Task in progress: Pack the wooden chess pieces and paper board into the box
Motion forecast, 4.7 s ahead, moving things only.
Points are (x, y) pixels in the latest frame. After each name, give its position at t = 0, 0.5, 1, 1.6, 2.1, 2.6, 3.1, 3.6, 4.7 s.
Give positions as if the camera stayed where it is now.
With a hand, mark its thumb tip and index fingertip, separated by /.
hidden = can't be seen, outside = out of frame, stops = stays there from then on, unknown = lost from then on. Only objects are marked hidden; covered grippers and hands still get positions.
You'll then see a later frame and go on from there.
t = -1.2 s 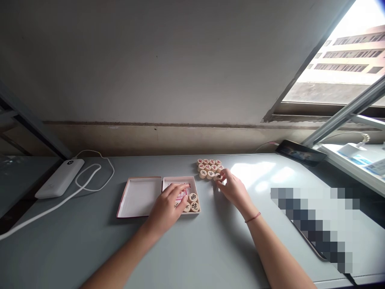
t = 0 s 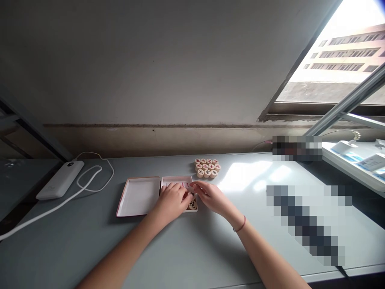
round wooden chess piece: (191, 193) (191, 187) (222, 174) hidden hidden hidden hidden hidden hidden
round wooden chess piece: hidden hidden (180, 180) (204, 175) (221, 173) stops
round wooden chess piece: hidden hidden hidden hidden (166, 206) (166, 206) (166, 205) (181, 189) hidden
left hand: (189, 194)/(188, 198) (189, 189)/(189, 187) (180, 184)/(181, 178) (188, 191)/(190, 182) (162, 184)/(163, 183) (161, 186)/(165, 187) (167, 203)/(169, 209) (177, 188)/(179, 189) (182, 195)/(187, 185)
right hand: (194, 186)/(189, 191) (195, 188)/(189, 183) (225, 173)/(224, 172) (205, 179)/(206, 175) (220, 175)/(220, 172) (210, 174)/(209, 171) (193, 189)/(190, 192) (185, 194)/(185, 194) (187, 194)/(189, 191)

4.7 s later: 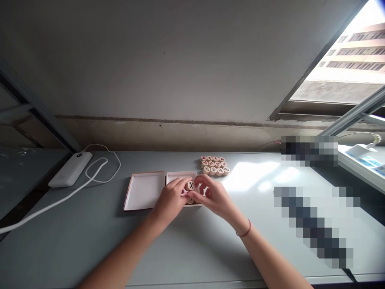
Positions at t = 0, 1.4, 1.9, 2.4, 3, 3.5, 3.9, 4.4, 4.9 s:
round wooden chess piece: (190, 185) (210, 178) (207, 179) (208, 176) stops
round wooden chess piece: (181, 200) (181, 200) (181, 200) (181, 200) (181, 200) (186, 190) (218, 175) (215, 178) hidden
round wooden chess piece: hidden hidden hidden hidden hidden hidden (180, 183) (192, 194) (215, 177)
right hand: (193, 189)/(195, 186) (210, 182)/(207, 177) (210, 182)/(208, 178) (210, 181)/(209, 179) (196, 187)/(195, 192) (192, 192)/(188, 187) (221, 176)/(220, 177) (188, 198)/(190, 193) (217, 179)/(217, 180)

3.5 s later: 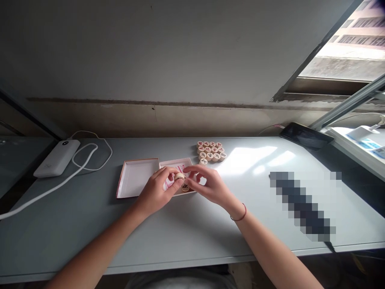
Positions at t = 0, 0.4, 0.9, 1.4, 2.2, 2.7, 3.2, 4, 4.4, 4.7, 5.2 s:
round wooden chess piece: (179, 177) (213, 161) (209, 164) hidden hidden hidden hidden hidden hidden hidden hidden
round wooden chess piece: hidden (173, 170) (185, 181) (210, 163) stops
round wooden chess piece: (185, 187) (185, 187) (185, 187) (185, 187) (185, 187) (185, 189) (185, 186) (217, 166) (215, 166) (215, 166) hidden
round wooden chess piece: hidden hidden hidden hidden hidden hidden hidden (183, 182) (189, 189) (201, 179) (217, 162)
left hand: (181, 179)/(180, 178) (175, 173)/(175, 169) (185, 186)/(186, 182) (186, 188)/(189, 182) (187, 191)/(185, 184) (184, 192)/(187, 188) (184, 189)/(186, 184) (186, 187)/(184, 180) (190, 193)/(188, 185) (190, 194)/(191, 183) (188, 194)/(191, 183)
right hand: (186, 179)/(182, 174) (216, 162)/(216, 163) (181, 185)/(184, 180) (213, 165)/(212, 166) (199, 172)/(197, 174) unknown

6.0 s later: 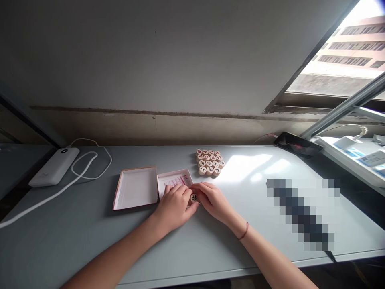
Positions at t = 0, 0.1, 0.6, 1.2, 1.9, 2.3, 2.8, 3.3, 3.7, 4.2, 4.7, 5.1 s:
white cardboard box base: (177, 189) (177, 190) (176, 189) (176, 189) (178, 191) (178, 190) (179, 189) (179, 189) (179, 188) (178, 186) (178, 177) (178, 177)
red-edged box lid: (136, 189) (136, 189) (136, 189) (136, 189) (136, 189) (136, 189) (136, 189) (136, 189) (136, 189) (140, 186) (142, 178) (142, 178)
folded paper chess board: (176, 182) (176, 182) (176, 182) (176, 182) (176, 182) (176, 182) (174, 189) (171, 187) (214, 191) stops
round wooden chess piece: hidden hidden hidden (191, 194) (223, 173) stops
left hand: (195, 203)/(192, 200) (194, 203)/(193, 201) (194, 197)/(195, 196) (194, 198)/(193, 192) (164, 183)/(162, 181) (156, 188)/(160, 187) (160, 187)/(162, 185) (159, 187)/(162, 184) (174, 204)/(172, 199) (165, 203)/(163, 198) (168, 208)/(163, 214) (167, 217)/(165, 223)
right hand: (199, 192)/(191, 192) (199, 192)/(192, 193) (203, 191)/(199, 186) (213, 180)/(213, 174) (224, 173)/(225, 172) (222, 174)/(225, 173) (190, 186)/(184, 183) (184, 177)/(183, 180) (219, 184)/(220, 178) (183, 203)/(181, 196) (175, 208)/(181, 213) (182, 210)/(185, 215)

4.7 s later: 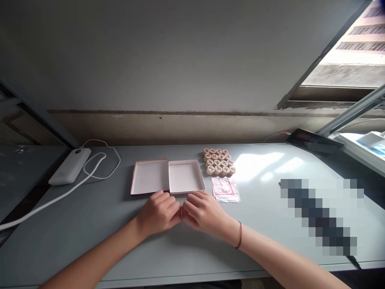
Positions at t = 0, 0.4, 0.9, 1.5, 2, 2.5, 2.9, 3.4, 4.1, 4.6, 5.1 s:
white cardboard box base: (186, 177) (186, 177) (186, 177) (186, 177) (186, 177) (186, 177) (186, 176) (188, 188) (189, 191) (190, 193) (191, 195)
folded paper chess board: (226, 189) (226, 189) (226, 189) (226, 189) (226, 189) (226, 189) (224, 189) (221, 191) (183, 196) (184, 202) (184, 202)
left hand: (178, 207)/(172, 213) (176, 216)/(175, 221) (177, 212)/(175, 219) (177, 212)/(176, 219) (177, 212)/(175, 219) (177, 212)/(174, 219) (177, 192)/(180, 189) (179, 207)/(180, 209) (168, 180)/(176, 178) stops
right hand: (184, 207)/(190, 212) (191, 209)/(194, 214) (190, 210)/(194, 215) (189, 210)/(193, 215) (189, 210)/(194, 214) (190, 211)/(195, 215) (225, 199)/(232, 198) (217, 189)/(224, 195) (189, 198)/(187, 203) (205, 153)/(203, 148) (198, 155)/(196, 151)

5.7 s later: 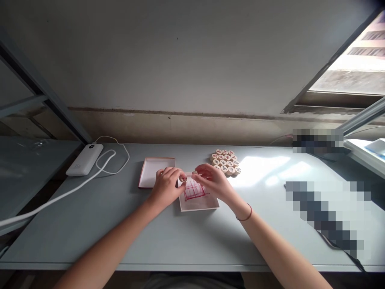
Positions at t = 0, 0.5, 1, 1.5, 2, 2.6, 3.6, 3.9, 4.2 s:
white cardboard box base: (197, 192) (196, 192) (194, 193) (198, 192) (200, 194) (202, 197) stops
round wooden chess piece: (188, 177) (183, 177) (181, 178) (184, 177) hidden hidden hidden hidden hidden
round wooden chess piece: (218, 152) (218, 152) (218, 152) (218, 152) (219, 148) (217, 151) (194, 183) hidden hidden
left hand: (182, 181)/(185, 180) (177, 184)/(182, 171) (180, 183)/(180, 176) (176, 177)/(180, 171) (187, 180)/(193, 177) (191, 185)/(191, 176) (191, 190)/(197, 179) (194, 186)/(198, 178) (192, 184)/(196, 180)
right hand: (192, 177)/(195, 173) (188, 182)/(180, 178) (185, 182)/(183, 180) (192, 181)/(186, 178) (218, 148)/(216, 147) (217, 150)/(215, 147) (197, 186)/(192, 185) (211, 167)/(207, 166) (222, 151)/(223, 152)

